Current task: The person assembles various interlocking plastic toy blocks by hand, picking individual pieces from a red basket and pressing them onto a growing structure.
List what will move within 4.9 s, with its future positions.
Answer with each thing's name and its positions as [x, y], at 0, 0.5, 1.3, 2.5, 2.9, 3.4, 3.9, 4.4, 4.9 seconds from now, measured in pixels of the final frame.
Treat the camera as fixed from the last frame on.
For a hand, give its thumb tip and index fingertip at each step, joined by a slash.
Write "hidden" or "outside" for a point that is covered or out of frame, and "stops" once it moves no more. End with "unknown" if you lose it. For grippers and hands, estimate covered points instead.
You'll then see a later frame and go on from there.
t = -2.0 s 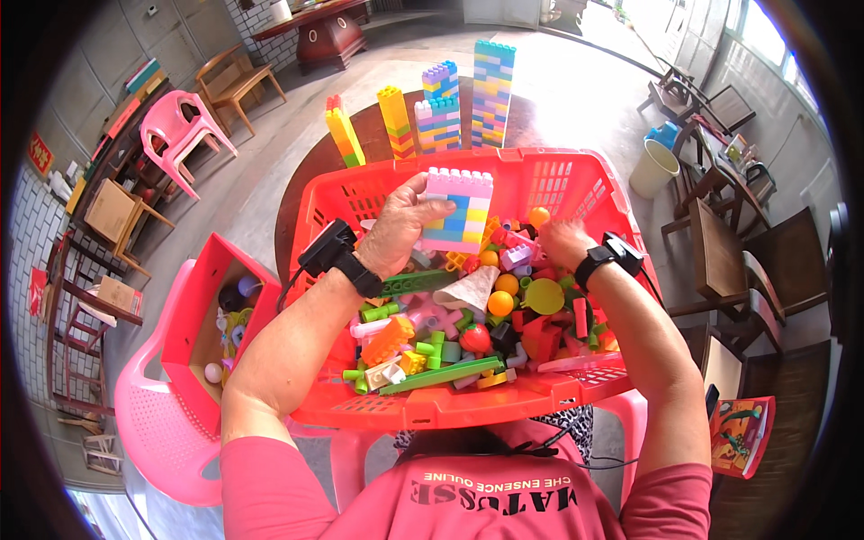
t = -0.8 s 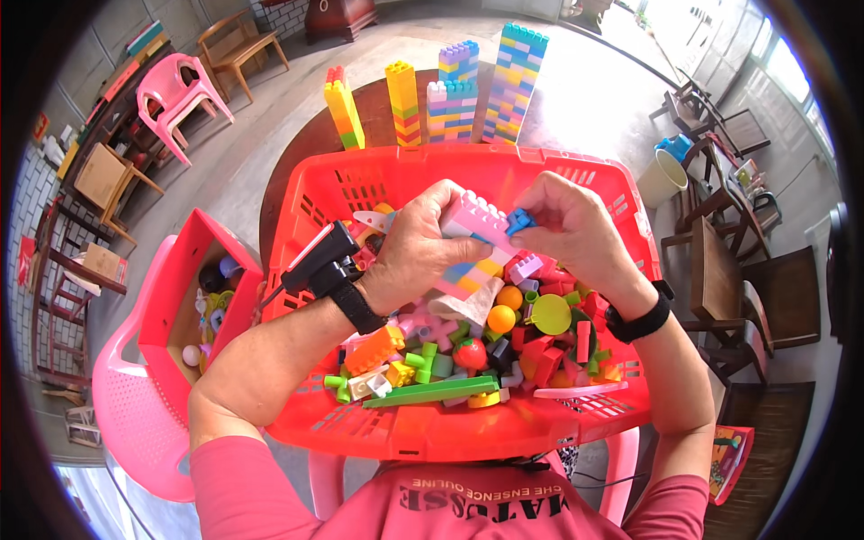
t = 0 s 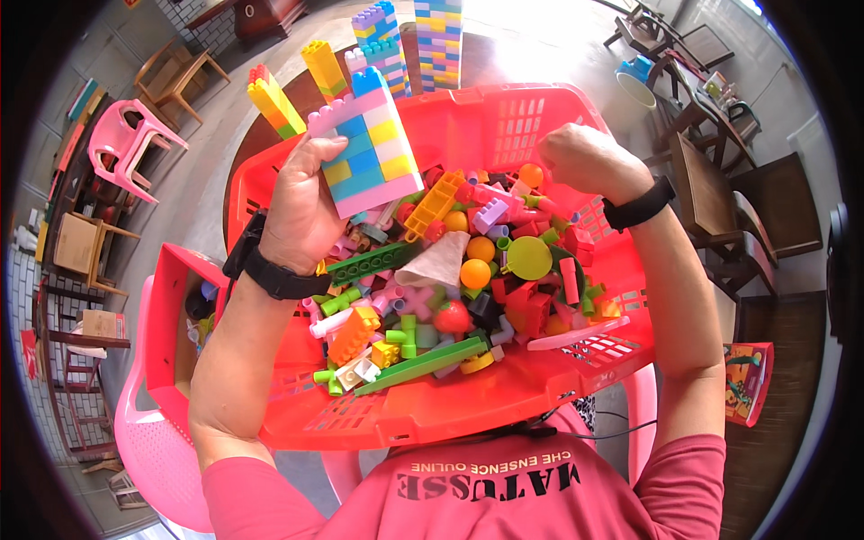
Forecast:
pastel block wall structure: [365, 151] [378, 161] [369, 150] [364, 149] [375, 153] stops
small blue block: [367, 81] [399, 92] [368, 83] [371, 88] [388, 94] [389, 94] [388, 95] hidden hidden
white mesh cone: [437, 262] [437, 262] [437, 262] [437, 262] [448, 221] [460, 177] [473, 164] stops
left hand: [338, 136]/[354, 110] [355, 134]/[374, 121] [332, 125]/[382, 106] [353, 133]/[358, 113] [368, 135]/[370, 115] stops
right hand: [555, 168]/[558, 162] [531, 193]/[531, 188] [506, 200]/[487, 187] [487, 195]/[485, 176] [452, 277]/[421, 267] [485, 162]/[480, 151] [466, 277]/[455, 271] [461, 285]/[446, 278] [446, 265]/[435, 254]

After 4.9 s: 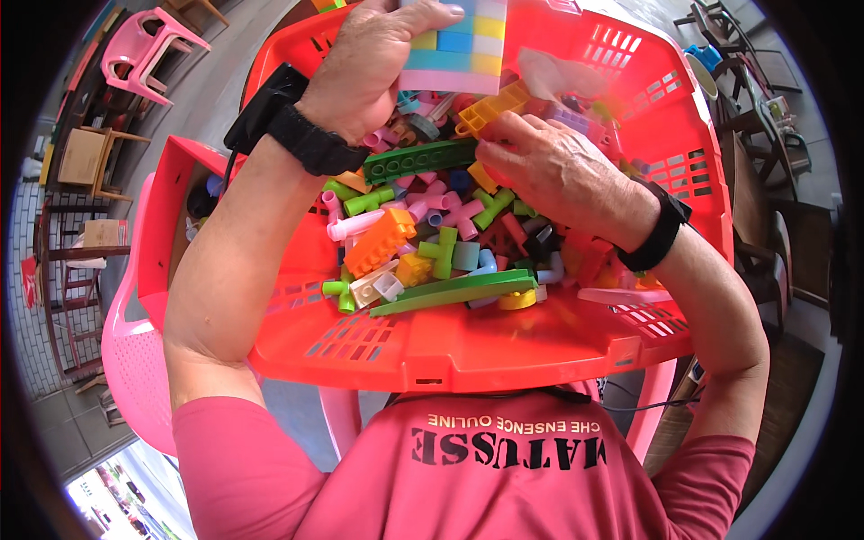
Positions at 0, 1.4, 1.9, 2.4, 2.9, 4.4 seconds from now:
pastel block wall structure: [455, 38] [463, 47] [493, 24] [492, 11] [491, 22] [524, 155]
small white block: [387, 286] [387, 286] [387, 286] [392, 291] hidden [573, 113]
long green ramp piece: [454, 292] [462, 210] [456, 237] [505, 238] stops
long orange block: [379, 242] [379, 242] [379, 242] [386, 229] [401, 227] [401, 227]
left hand: [444, 6]/outside [457, 3]/outside [505, 3]/outside outside [492, 9]/outside [549, 165]/[531, 123]
right hand: [504, 180]/[494, 164] [499, 251]/[472, 240] [500, 279]/[457, 266] [414, 293]/[394, 290] [494, 277]/[471, 244] [578, 126]/[582, 106]

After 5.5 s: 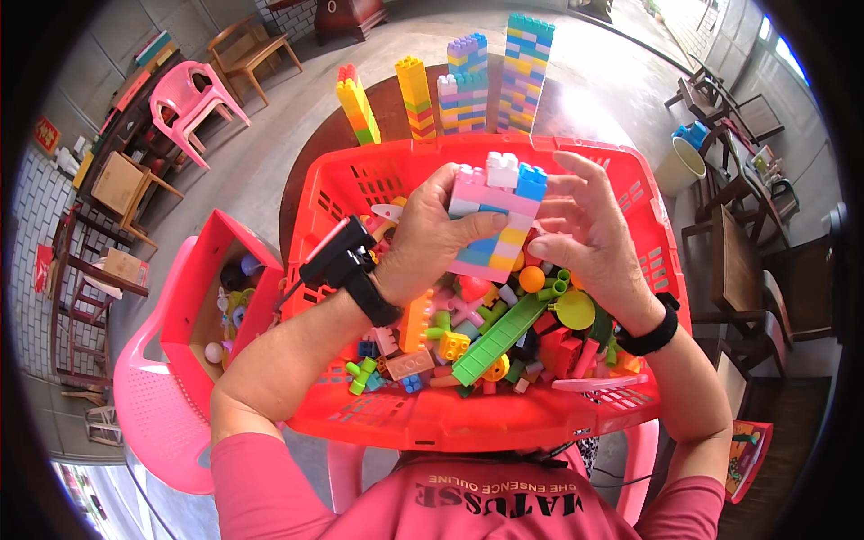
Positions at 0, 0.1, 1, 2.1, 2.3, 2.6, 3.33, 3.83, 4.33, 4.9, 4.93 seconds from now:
pastel block wall structure: [491, 224] [499, 227] [529, 284] [535, 269] [531, 268] [519, 288] [519, 293] [512, 297] [523, 296] [514, 306] [513, 308]
small blue block: [532, 182] [537, 181] [513, 246] [515, 221] [511, 220] [494, 249] [493, 254] [490, 267] [496, 264] [489, 280] [489, 281]
small white block: [502, 170] [505, 173] [488, 256] [499, 240] [494, 240] [481, 269] [481, 275] hidden hidden hidden hidden
small blue block: [412, 383] [412, 383] [412, 383] [412, 383] [412, 383] [412, 383] [412, 383] [396, 378] [351, 293] hidden hidden
left hand: [512, 220]/[494, 192] [517, 225]/[495, 196] [516, 277]/[490, 250] [417, 285]/[412, 272] [355, 372]/[357, 370] [352, 351]/[357, 344] [358, 362]/[367, 353] [389, 371]/[397, 360] [354, 296]/[356, 287] [363, 354]/[361, 355] [363, 356]/[360, 357]
right hand: [526, 240]/[544, 173] [514, 252]/[528, 187] [527, 297]/[533, 244] [530, 263]/[535, 225] [536, 265]/[528, 216] [529, 286]/[509, 226] [528, 291]/[511, 232] [526, 301]/[517, 259] [528, 300]/[517, 255] [525, 311]/[511, 268] [525, 313]/[512, 271]

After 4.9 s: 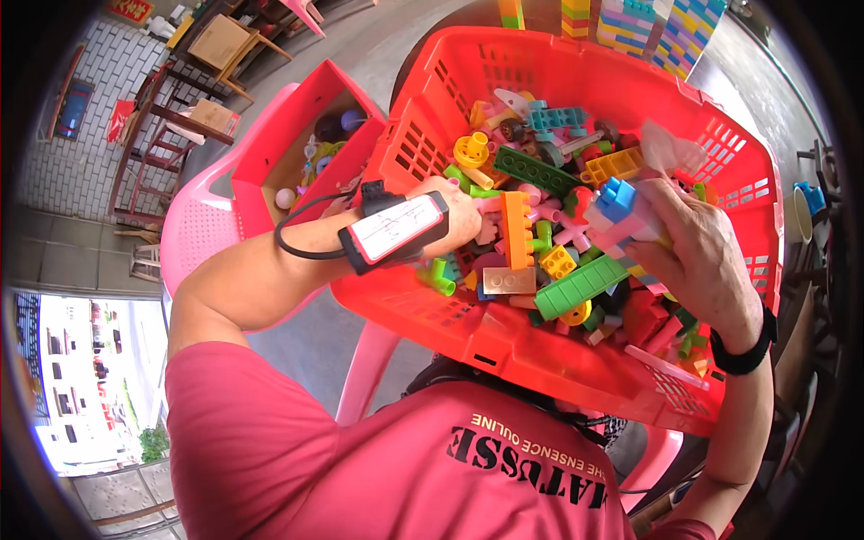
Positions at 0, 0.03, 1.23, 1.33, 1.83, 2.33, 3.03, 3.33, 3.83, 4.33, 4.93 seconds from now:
pastel block wall structure: [630, 239] [630, 240] [644, 213] [651, 209] [674, 187] [696, 177] [705, 174] [703, 174] [700, 172] [671, 185] [654, 196]
small blue block: [616, 198] [615, 200] [631, 169] [640, 163] [699, 133] [716, 124] [727, 121] [723, 120] [727, 127] [703, 154] [674, 158]
small white block: hidden hidden hidden hidden [667, 135] [687, 124] [697, 118] [694, 118] [697, 120] [673, 142] [643, 154]
small blue block: hidden hidden hidden hidden hidden [585, 178] [587, 143] [587, 130] [587, 111] [616, 98] [617, 130]
long white block: hidden hidden hidden hidden [590, 106] [638, 150] [581, 133] [579, 137] [598, 155] stops
left hand: [446, 233]/[443, 233] [444, 235]/[441, 236] [462, 238]/[472, 218] [464, 234]/[476, 216] [602, 153]/[592, 116] [640, 169]/[635, 150] [588, 148]/[576, 131] [590, 145]/[580, 131] [595, 98]/[610, 101] [610, 82]/[622, 78] [624, 103]/[621, 116]
right hand: [639, 250]/[643, 196] [639, 252]/[643, 199] [657, 227]/[662, 168] [663, 220]/[668, 162] [687, 186]/[685, 152] [707, 168]/[701, 136] [714, 168]/[709, 138] [709, 164]/[709, 142] [707, 170]/[710, 144] [677, 196]/[685, 152] [654, 209]/[676, 147]

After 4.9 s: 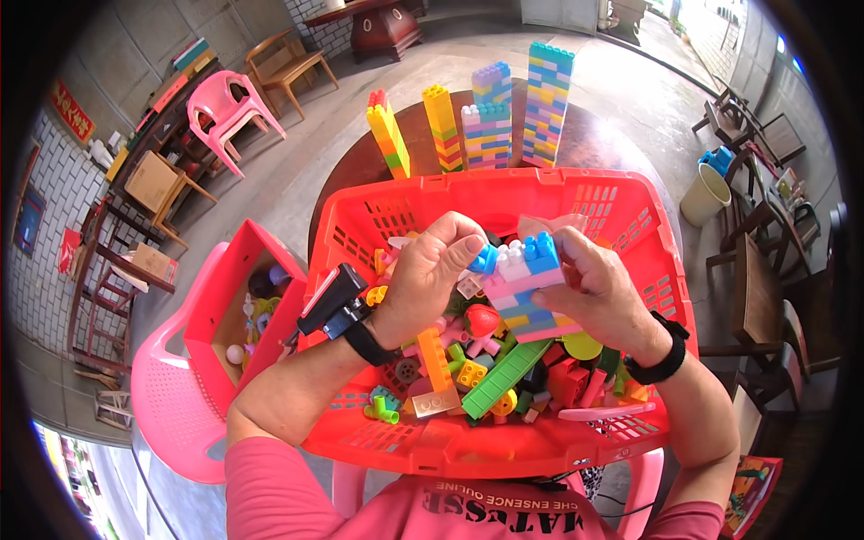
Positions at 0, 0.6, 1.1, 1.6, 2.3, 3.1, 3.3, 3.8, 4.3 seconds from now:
pastel block wall structure: [532, 293] [540, 285] [544, 291] [550, 298] [537, 281] [602, 236] [575, 255] [558, 261] [545, 281]
small blue block: [541, 252] [553, 243] [553, 242] [558, 248] [568, 226] [637, 180] [601, 194] [578, 206] [551, 232]
small white block: [513, 262] [523, 250] [524, 253] [531, 262] [537, 227] [607, 176] [569, 197] [548, 213] [523, 244]
small blue block: [482, 258] [483, 242] [497, 263] [506, 273] [505, 230] [575, 173] [539, 203] [517, 221] [500, 257]
long white block: [468, 286] [468, 286] hidden hidden hidden [476, 273] [475, 268] [470, 256] [465, 241]
left hand: [477, 238]/[485, 241] [480, 245]/[491, 239] [503, 267]/[509, 262] [513, 288]/[507, 275] [536, 294]/[518, 202] [476, 280]/[483, 252] [483, 293]/[479, 264] [478, 295]/[470, 261] [480, 264]/[478, 225]
right hand: [536, 303]/[542, 242] [542, 290]/[556, 243] [544, 283]/[551, 239] [551, 290]/[557, 248] [542, 266]/[557, 194] [611, 212]/[619, 147] [577, 235]/[591, 160] [556, 252]/[563, 202] [544, 276]/[545, 228]

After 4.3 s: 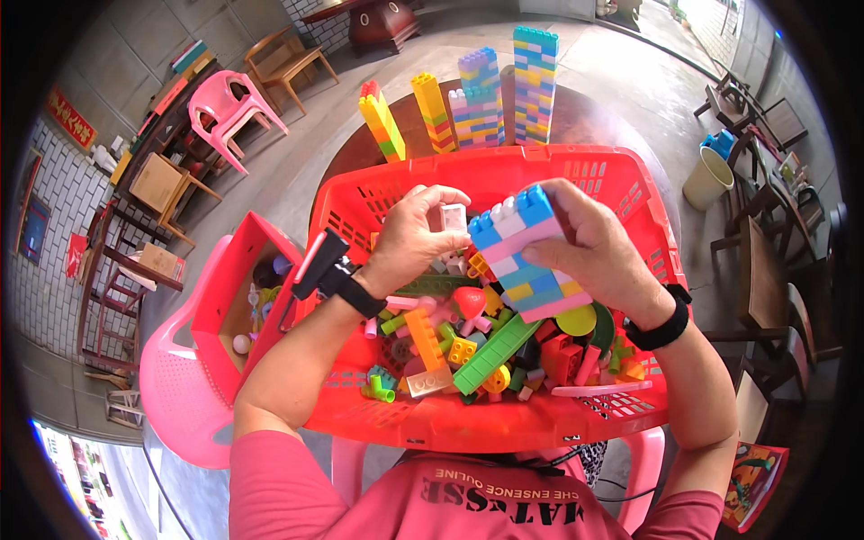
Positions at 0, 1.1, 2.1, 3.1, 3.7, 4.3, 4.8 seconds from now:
pastel block wall structure: [529, 254] [521, 283] [520, 285] [527, 259] [558, 216] stops
small blue block: [533, 205] [514, 240] [516, 245] [524, 218] [579, 163] stops
small white block: [506, 217] [495, 258] [495, 264] hidden [554, 173] stops
small blue block: [483, 231] [476, 274] hidden hidden [526, 183] stops
long white block: [454, 220] [468, 231] [478, 251] [489, 226] [530, 156] [523, 161] [524, 161]
left hand: [469, 241]/[466, 204] [486, 241]/[488, 206] [506, 288]/[494, 231] [511, 251]/[505, 202] [480, 293]/[500, 263] [471, 302]/[479, 270] [462, 297]/[465, 269]
right hand: [528, 249]/[527, 201] [515, 280]/[511, 233] [515, 284]/[508, 205] [525, 253]/[511, 190] [566, 188]/[563, 139] [571, 182]/[560, 142] [576, 177]/[564, 141]

